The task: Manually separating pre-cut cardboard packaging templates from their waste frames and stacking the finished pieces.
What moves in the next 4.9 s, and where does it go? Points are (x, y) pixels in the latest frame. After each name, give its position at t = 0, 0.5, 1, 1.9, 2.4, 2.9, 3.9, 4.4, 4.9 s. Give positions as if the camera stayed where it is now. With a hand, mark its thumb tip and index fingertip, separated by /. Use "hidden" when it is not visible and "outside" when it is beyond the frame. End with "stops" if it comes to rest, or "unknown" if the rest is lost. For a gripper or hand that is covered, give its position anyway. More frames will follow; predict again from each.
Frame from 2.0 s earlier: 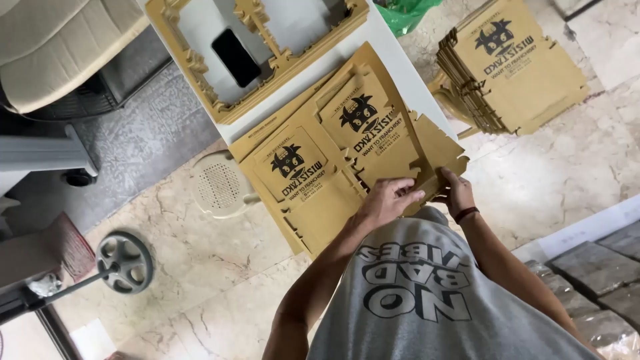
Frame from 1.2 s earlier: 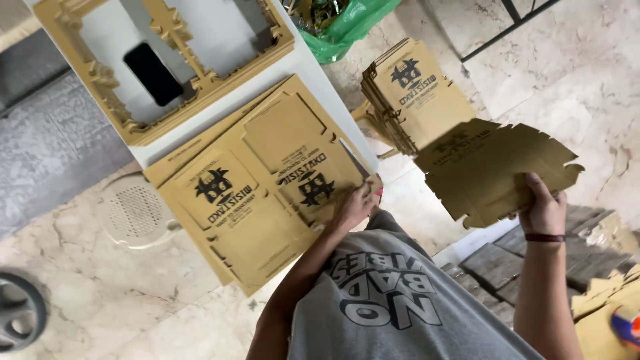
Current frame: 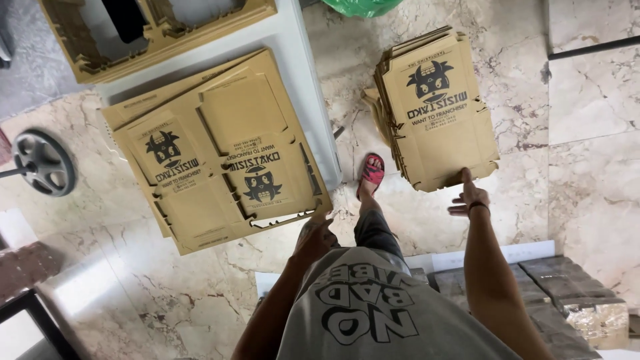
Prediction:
bunch of printed cardboard box templates: (440, 112) (434, 111) (374, 174) stops
cardboard waste frame: (217, 155) (217, 155) (217, 155) (217, 155) (217, 155) (227, 164) (213, 181) (221, 184) (219, 186)
left hand: (336, 236)/(334, 219) (329, 243)/(329, 225) (284, 250)/(287, 238) (221, 282)/(221, 269) (215, 270)/(221, 270) (189, 245)/(192, 236) (221, 230)/(196, 198) (244, 224)/(209, 194) (239, 225)/(209, 195)
right hand: (461, 168)/(460, 192) (430, 180)/(441, 187) outside outside outside (262, 220)/(275, 224) (230, 238)/(243, 233) (238, 240)/(245, 252) (244, 240)/(248, 241)

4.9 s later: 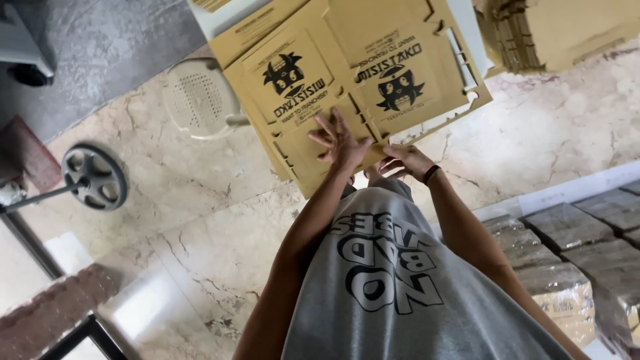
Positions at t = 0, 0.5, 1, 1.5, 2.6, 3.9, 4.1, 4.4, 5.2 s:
cardboard waste frame: (348, 92) (345, 87) (344, 80) (331, 95) (334, 99) (334, 101) (332, 103) (337, 100) (338, 98)
bunch of printed cardboard box templates: (305, 110) (303, 112) (305, 109) (299, 124) stops
left hand: (369, 138)/(334, 108) (297, 175)/(265, 173) (297, 193)/(297, 187) (291, 195)/(265, 188) (345, 150)/(352, 137) (344, 150)/(333, 118) (356, 162)/(330, 122) (359, 159)/(331, 124) (343, 165)/(335, 128)
right hand: (383, 148)/(380, 155) (460, 78)/(484, 67) (475, 69)/(482, 73) (500, 87)/(499, 98) (366, 158)/(372, 161) (380, 156)/(378, 157) (366, 151)/(365, 159) (358, 155)/(370, 173) (354, 164)/(367, 183)

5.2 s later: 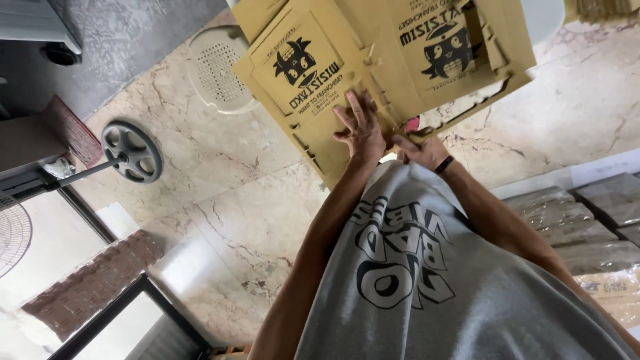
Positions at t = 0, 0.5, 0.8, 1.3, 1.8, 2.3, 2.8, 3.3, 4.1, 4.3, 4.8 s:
cardboard waste frame: (372, 60) (369, 66) (371, 65) (372, 76) (375, 94) (380, 114) (395, 149) (399, 151) (374, 70) (371, 68) (369, 60)
left hand: (374, 137)/(367, 96) (358, 148)/(383, 126) (352, 146)/(385, 137) (346, 148)/(385, 138) (335, 152)/(367, 155) (329, 157)/(367, 147) (342, 163)/(377, 142) (342, 154)/(383, 150) (345, 154)/(379, 147) (342, 152)/(381, 145) (347, 160)/(382, 142)
right hand: (388, 137)/(403, 158) (370, 146)/(380, 168) (380, 143)/(384, 158) (373, 153)/(376, 162) (350, 166)/(352, 179) (327, 186)/(330, 186) (338, 181)/(333, 187) (353, 177)/(344, 178) (353, 169)/(349, 178) (352, 170)/(346, 186) (357, 167)/(344, 178)

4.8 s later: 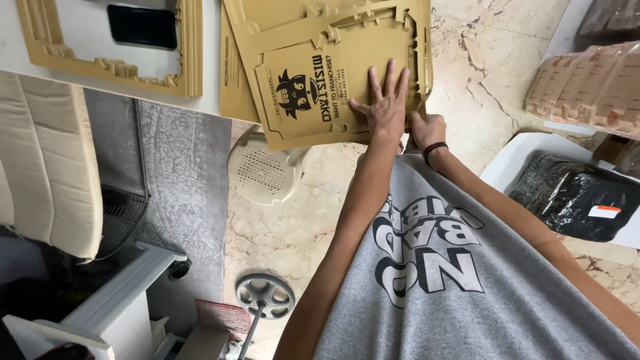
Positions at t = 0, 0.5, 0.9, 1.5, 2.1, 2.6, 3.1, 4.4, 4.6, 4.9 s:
cardboard waste frame: (330, 28) (332, 30) (329, 23) (335, 19) (325, 9) (318, 22) (317, 11) (315, 22) (311, 20) (310, 21)
left hand: (397, 116)/(407, 67) (387, 112)/(408, 67) (400, 106)/(405, 73) (440, 93)/(412, 85) (414, 92)/(380, 97) (368, 130)/(369, 131) (379, 132)/(370, 127) (352, 134)/(334, 130) (351, 132)/(331, 128) (349, 132)/(328, 123)
right hand: (411, 111)/(411, 131) (410, 118)/(420, 132) (414, 118)/(413, 138) (446, 141)/(452, 135) outside outside outside outside outside outside

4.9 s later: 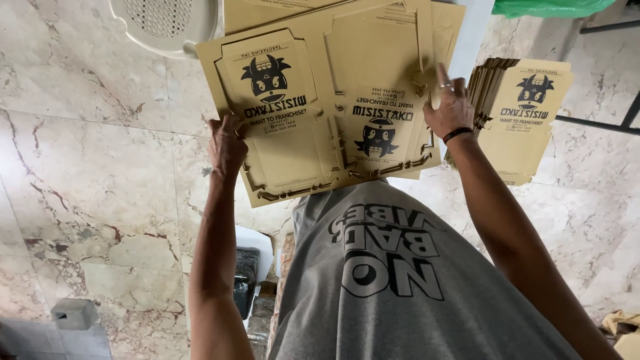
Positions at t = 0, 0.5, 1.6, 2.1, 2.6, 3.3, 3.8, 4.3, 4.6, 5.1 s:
cardboard waste frame: (328, 100) (329, 103) (329, 108) (329, 110) (336, 114) (337, 109) (343, 88) (364, 115) (399, 90) outside
left hand: (237, 144)/(241, 121) (238, 141)/(239, 120) (229, 144)/(240, 119) (240, 128)/(247, 124) (203, 138)/(217, 109) (240, 130)/(250, 111) (204, 111)/(226, 92) (246, 119)/(263, 105) (225, 81)/(252, 55) outside
right hand: (428, 102)/(441, 64) (429, 99)/(422, 77) (430, 102)/(418, 74) (436, 105)/(420, 85) (484, 74)/(466, 53) (440, 106)/(428, 84) (499, 84)/(477, 61) (478, 111)/(462, 91) (549, 83)/(522, 54) outside

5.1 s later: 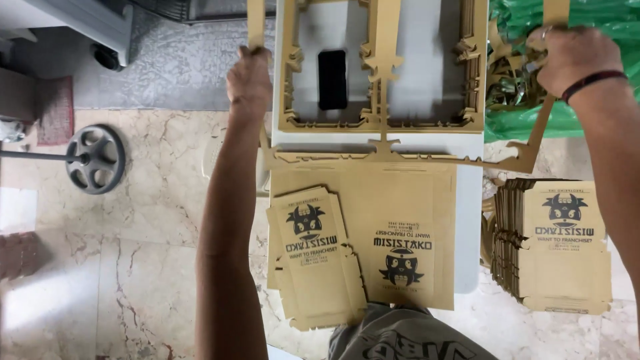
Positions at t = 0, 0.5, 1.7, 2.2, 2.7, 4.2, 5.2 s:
cardboard waste frame: (384, 62) (379, 35) (380, 41) (384, 46) (392, 101) stops
bunch of printed cardboard box templates: (316, 257) (316, 257) (316, 257) (316, 257) (319, 251) (376, 337) outside
left hand: (261, 74)/(263, 61) (263, 51)/(282, 32) (336, 130)/(339, 94) (330, 141)/(341, 114) (310, 296)/(290, 294) outside outside
right hand: (547, 72)/(533, 46) (498, 33)/(492, 13) (438, 108)/(449, 79) (432, 146)/(441, 124) (381, 302)/(382, 279) (409, 347)/(399, 340) outside

